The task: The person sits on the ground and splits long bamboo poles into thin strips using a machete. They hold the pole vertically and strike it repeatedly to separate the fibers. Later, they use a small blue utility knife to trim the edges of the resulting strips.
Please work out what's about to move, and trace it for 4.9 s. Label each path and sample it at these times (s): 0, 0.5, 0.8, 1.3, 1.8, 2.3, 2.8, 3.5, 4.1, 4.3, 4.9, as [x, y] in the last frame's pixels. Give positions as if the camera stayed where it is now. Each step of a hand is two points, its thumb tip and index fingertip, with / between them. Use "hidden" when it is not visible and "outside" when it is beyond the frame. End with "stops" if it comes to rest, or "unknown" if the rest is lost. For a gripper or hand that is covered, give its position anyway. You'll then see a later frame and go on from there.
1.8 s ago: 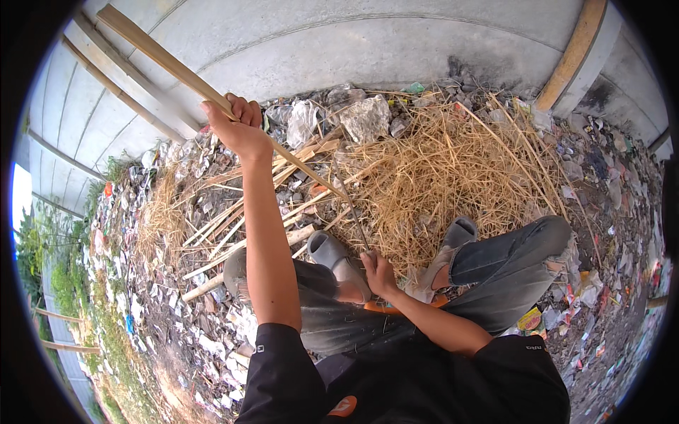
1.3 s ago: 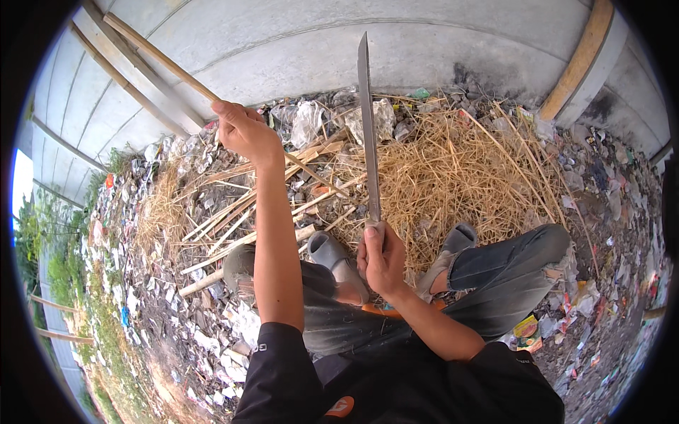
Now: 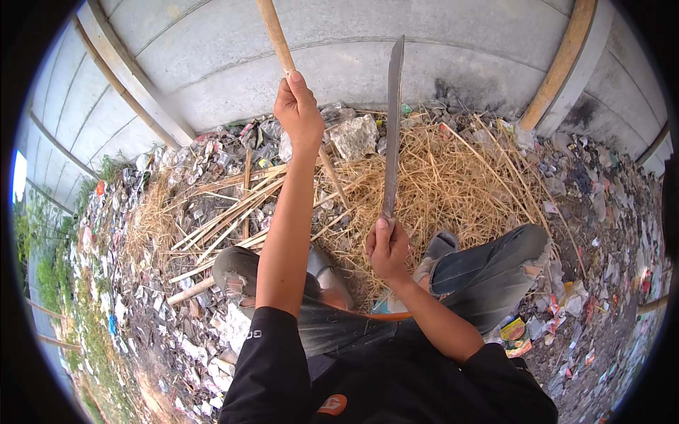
long flat bamboo strip: [301, 106] [300, 103] [277, 135] [279, 136] [267, 129] [274, 133] [261, 111] [242, 133] [246, 128] [267, 115] [268, 114]
machete with brown handle: [393, 148] [352, 174] [378, 211] [382, 213] [379, 218] [380, 219] [375, 215] [369, 210] [497, 25] [394, 91] [343, 140]
left hand: [289, 74]/[304, 97] [288, 80]/[299, 100] [236, 80]/[256, 103] [242, 99]/[265, 117] [248, 110]/[268, 125] [255, 113]/[274, 129] [237, 94]/[260, 98] outside/[126, 22] unknown
right hand: [380, 223]/[371, 236] [366, 229]/[366, 245] [382, 251]/[383, 267] [384, 249]/[383, 267] [381, 251]/[381, 270] [381, 254]/[382, 271] [379, 254]/[381, 269] [376, 250]/[378, 264] [493, 110]/[495, 35] [389, 209]/[393, 115] [415, 215]/[399, 155]

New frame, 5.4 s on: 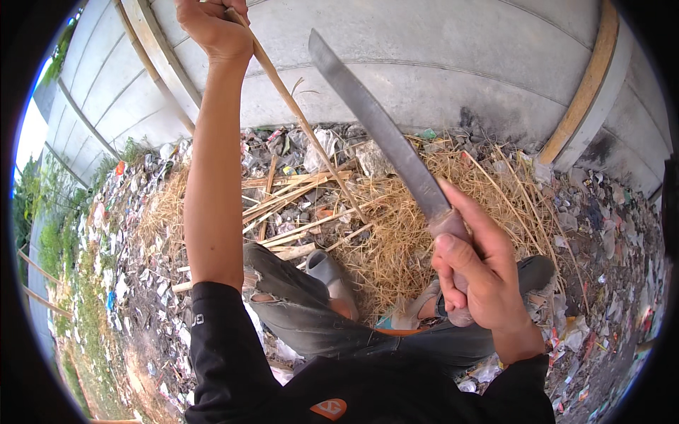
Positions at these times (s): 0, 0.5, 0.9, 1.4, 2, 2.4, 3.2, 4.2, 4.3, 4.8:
long flat bamboo strip: [303, 123] [295, 124] [317, 123] [313, 121] [319, 120] [300, 133] [303, 127] [331, 123] [323, 131] [345, 123]
machete with brown handle: [395, 146] [380, 203] [518, 113] [631, 150] [634, 131] [436, 128] [621, 97] [404, 188] [454, 141] [401, 226]
left hand: [166, 3]/outside [159, 9]/outside [171, 5]/outside outside outside [167, 7]/outside [176, 5]/outside outside outside outside
right hand: [449, 235]/[447, 178] [411, 252]/[410, 219] [461, 227]/[474, 158] [562, 207]/[585, 142] [601, 185]/[589, 122] [454, 195]/[459, 159] [591, 175]/[583, 121] [439, 237]/[435, 208] [487, 211]/[483, 180] [421, 249]/[420, 229]

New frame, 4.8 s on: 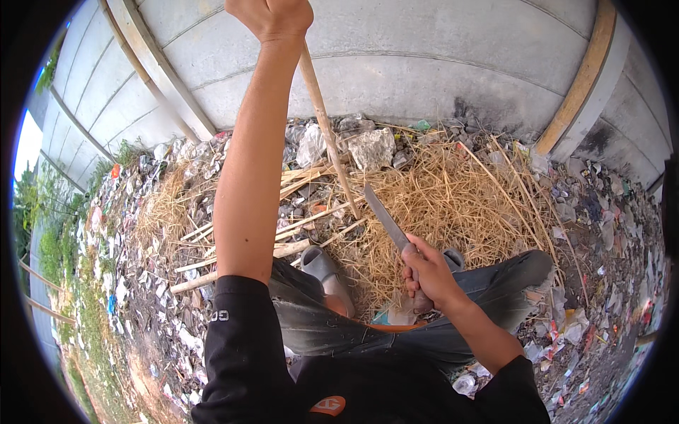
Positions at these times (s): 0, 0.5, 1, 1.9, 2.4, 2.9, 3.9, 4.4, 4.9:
long flat bamboo strip: [324, 122] [326, 125] [336, 120] [306, 129] [270, 129] [259, 191] [290, 158] [299, 151] [289, 161]
machete with brown handle: [388, 224] [393, 144] [621, 113] [349, 224] [430, 238] [415, 250] stops
left hand: outside outside outside outside [148, 32]/[178, 13] [273, 185]/[249, 172] [298, 158]/[304, 151] [319, 164]/[322, 161] [216, 63]/[211, 52]
right hand: [409, 246]/[408, 226] [407, 229]/[418, 192] [578, 182]/[583, 139] [374, 267]/[385, 246] [422, 278]/[432, 262] [413, 286]/[422, 269] stops

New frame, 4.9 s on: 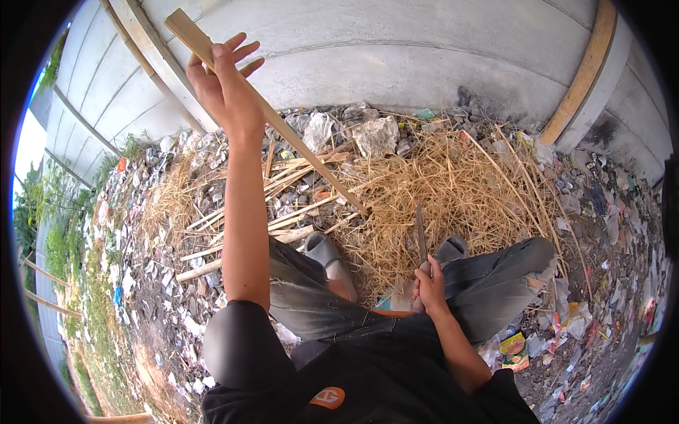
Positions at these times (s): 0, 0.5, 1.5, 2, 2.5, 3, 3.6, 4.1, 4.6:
long flat bamboo strip: [292, 138] [307, 128] [361, 112] [370, 99] [351, 99] [347, 101] [333, 99] [326, 115] [323, 121]
machete with brown handle: [421, 237] [420, 234] [463, 132] [446, 145] [422, 182] [392, 165] [425, 218] [374, 205] [454, 197]
left hand: [222, 47]/[218, 38] outside unknown
right hand: [417, 270]/[426, 255] [416, 270]/[427, 253] [482, 224]/[486, 183] [497, 228]/[490, 185] [454, 223]/[448, 200] [441, 238]/[438, 200] [437, 251]/[439, 240] [403, 253]/[405, 236] [443, 253]/[454, 238]

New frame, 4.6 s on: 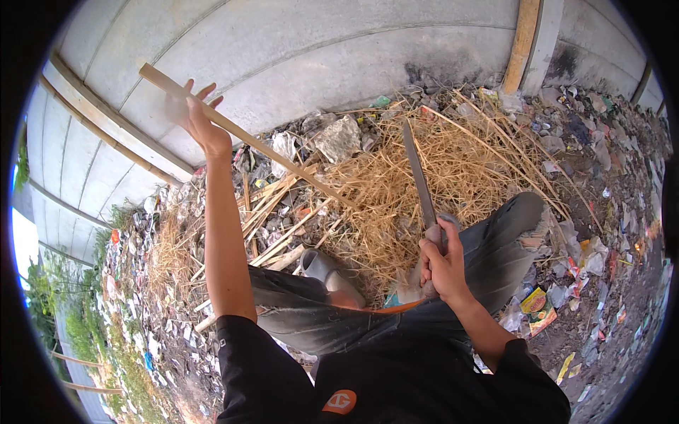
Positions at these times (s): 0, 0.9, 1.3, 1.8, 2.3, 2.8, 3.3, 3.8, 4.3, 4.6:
long flat bamboo strip: [265, 151] [232, 116] [232, 121] [281, 138] [286, 130] [277, 139] [288, 132] [262, 157] [242, 165] [253, 161]
machete with brown handle: [419, 180] [405, 239] [394, 254] [395, 243] [393, 237] [395, 116] [398, 112] [388, 225] [389, 169] [377, 174]
left hand: [189, 96]/[176, 91] [232, 112]/[226, 106] [250, 121]/[247, 119] [308, 160]/[308, 154] [263, 93]/[288, 87] [235, 108]/[263, 120] [251, 105]/[281, 115] [211, 141]/[244, 147] [164, 141]/[206, 149] [197, 137]/[230, 144]
right hand: [424, 240]/[432, 222] [409, 287]/[416, 269] [402, 298]/[409, 279] [402, 292]/[409, 274] [402, 285]/[408, 267] [415, 208]/[418, 175] [423, 182]/[417, 168] [403, 257]/[403, 252] [394, 235]/[394, 244] [385, 244]/[395, 254]

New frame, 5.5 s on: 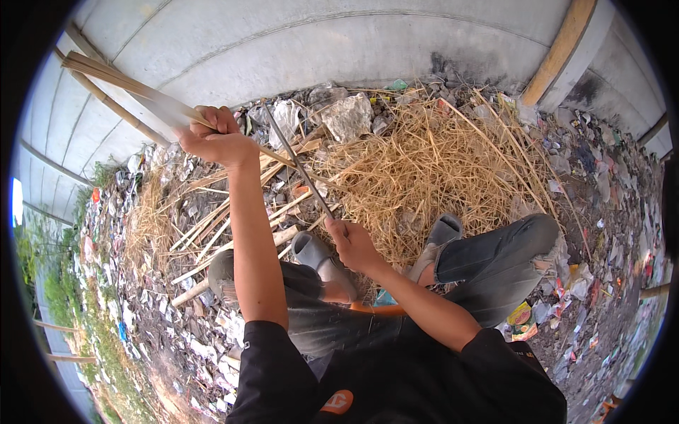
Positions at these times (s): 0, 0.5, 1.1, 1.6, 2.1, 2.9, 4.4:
long flat bamboo strip: [244, 141] [238, 164] [223, 186] [206, 232] [206, 224] [229, 202] [388, 251]
machete with brown handle: [300, 170] [310, 185] [305, 194] [373, 188] [389, 178] [421, 164] [532, 267]
left hand: [168, 131]/[209, 122] [151, 165]/[190, 146] [133, 200]/[179, 188] [61, 314]/[103, 277] unknown
right hand: [330, 224]/[336, 242] [329, 228]/[337, 244] [330, 239]/[336, 249] [382, 220]/[395, 237] [384, 198]/[393, 214] [426, 197]/[434, 203] [459, 213]/[449, 215]

